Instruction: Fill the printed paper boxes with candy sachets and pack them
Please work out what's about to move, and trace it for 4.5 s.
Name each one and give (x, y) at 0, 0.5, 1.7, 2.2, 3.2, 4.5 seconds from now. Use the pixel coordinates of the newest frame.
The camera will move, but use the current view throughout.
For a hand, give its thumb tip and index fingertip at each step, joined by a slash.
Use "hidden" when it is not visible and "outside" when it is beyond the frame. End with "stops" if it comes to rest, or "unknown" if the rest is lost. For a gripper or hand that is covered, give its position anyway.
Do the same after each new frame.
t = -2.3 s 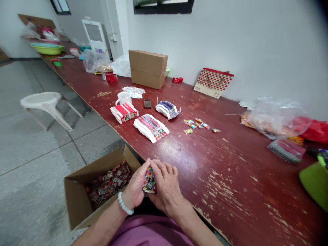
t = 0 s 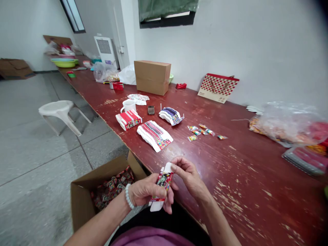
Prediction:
red printed paper box: (162, 184) (164, 180) (162, 189) (161, 187) (158, 170) (160, 188)
colorful candy sachet: (192, 138) (192, 138) (192, 138) (192, 138) (191, 137) (167, 177)
left hand: (168, 194)/(177, 191) (175, 182)/(173, 179) (163, 167)/(169, 169) (163, 165)/(176, 173) (164, 167)/(160, 159) (165, 178)/(168, 175)

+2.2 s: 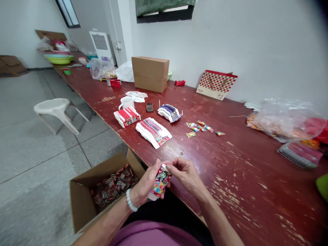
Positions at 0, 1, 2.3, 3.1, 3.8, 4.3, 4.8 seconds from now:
red printed paper box: (160, 182) (158, 165) (159, 183) (157, 182) (157, 184) (154, 177) hidden
colorful candy sachet: (191, 135) (189, 134) (165, 173) hidden hidden hidden hidden
left hand: (162, 160)/(175, 168) (163, 163)/(159, 155) (164, 174)/(167, 171) (159, 162)/(164, 162) (159, 162)/(169, 164) (156, 159)/(160, 158) (112, 161)/(109, 158)
right hand: (165, 165)/(163, 168) (186, 137)/(186, 134) (171, 170)/(167, 168) unknown

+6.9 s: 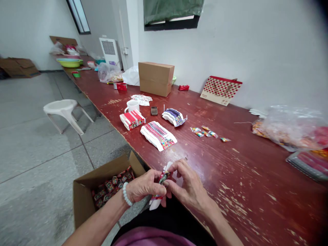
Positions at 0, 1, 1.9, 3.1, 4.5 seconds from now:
red printed paper box: (161, 185) (163, 181) (169, 181) (166, 185) hidden
bunch of candy sachets: (204, 132) (204, 132) (204, 132) (204, 132) (192, 129)
left hand: (167, 193)/(171, 194) (173, 182)/(173, 182) (170, 176)/(167, 164) (167, 165)/(177, 169) unknown
right hand: (169, 181)/(168, 176) (171, 175)/(170, 163) (174, 172)/(173, 165) (172, 168)/(171, 172) (188, 131)/(191, 125)

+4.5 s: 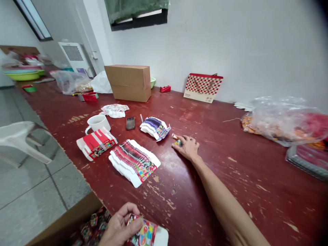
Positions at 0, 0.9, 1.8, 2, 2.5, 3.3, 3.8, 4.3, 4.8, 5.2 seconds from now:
bunch of candy sachets: (179, 141) (196, 194) (189, 217) stops
colorful candy sachet: hidden (212, 193) outside outside hidden hidden hidden hidden hidden hidden
right hand: (174, 146)/(177, 137) (222, 193)/(218, 181) outside/(198, 244) outside outside outside outside outside outside/(176, 225) (151, 173)/(157, 165)

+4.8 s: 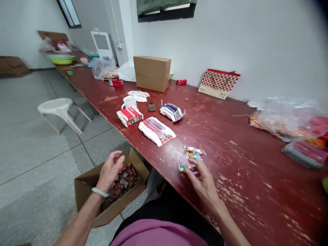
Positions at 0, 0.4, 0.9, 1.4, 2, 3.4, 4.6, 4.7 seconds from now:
red printed paper box: (167, 137) (165, 138) (167, 136) (167, 176) (172, 168) (166, 184) (161, 169) (162, 168)
left hand: (126, 155)/(125, 153) (162, 143)/(162, 133) (162, 143)/(159, 132) (171, 188)/(177, 189) (175, 172)/(171, 163) (165, 163)/(178, 170) (164, 164)/(159, 155) (162, 162)/(157, 157)
right hand: (186, 168)/(186, 161) (169, 137)/(174, 134) (174, 132)/(175, 134) (174, 157)/(173, 155) (174, 164)/(172, 163) (171, 168)/(169, 170) (183, 169)/(186, 170) (184, 167)/(186, 168)

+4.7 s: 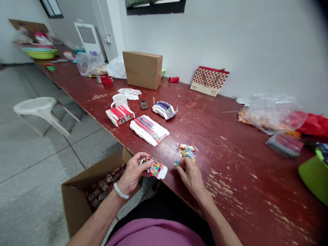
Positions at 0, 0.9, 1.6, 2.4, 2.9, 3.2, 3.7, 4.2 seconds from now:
red printed paper box: (154, 168) (163, 180) (158, 182) (158, 183) (156, 185) (151, 180) hidden hidden
colorful candy sachet: (178, 163) (171, 174) hidden hidden hidden hidden hidden hidden
left hand: (154, 161)/(150, 156) (172, 186)/(173, 180) (160, 164)/(164, 169) (161, 165)/(168, 164) (161, 166)/(168, 168) (154, 162)/(158, 161) (109, 166)/(107, 165) (124, 162)/(123, 157)
right hand: (177, 165)/(179, 166) (175, 180)/(170, 174) (169, 175)/(170, 170) (164, 173)/(164, 174) (162, 178)/(162, 177) (148, 193)/(152, 166) (155, 143)/(162, 133) (162, 134)/(169, 131)

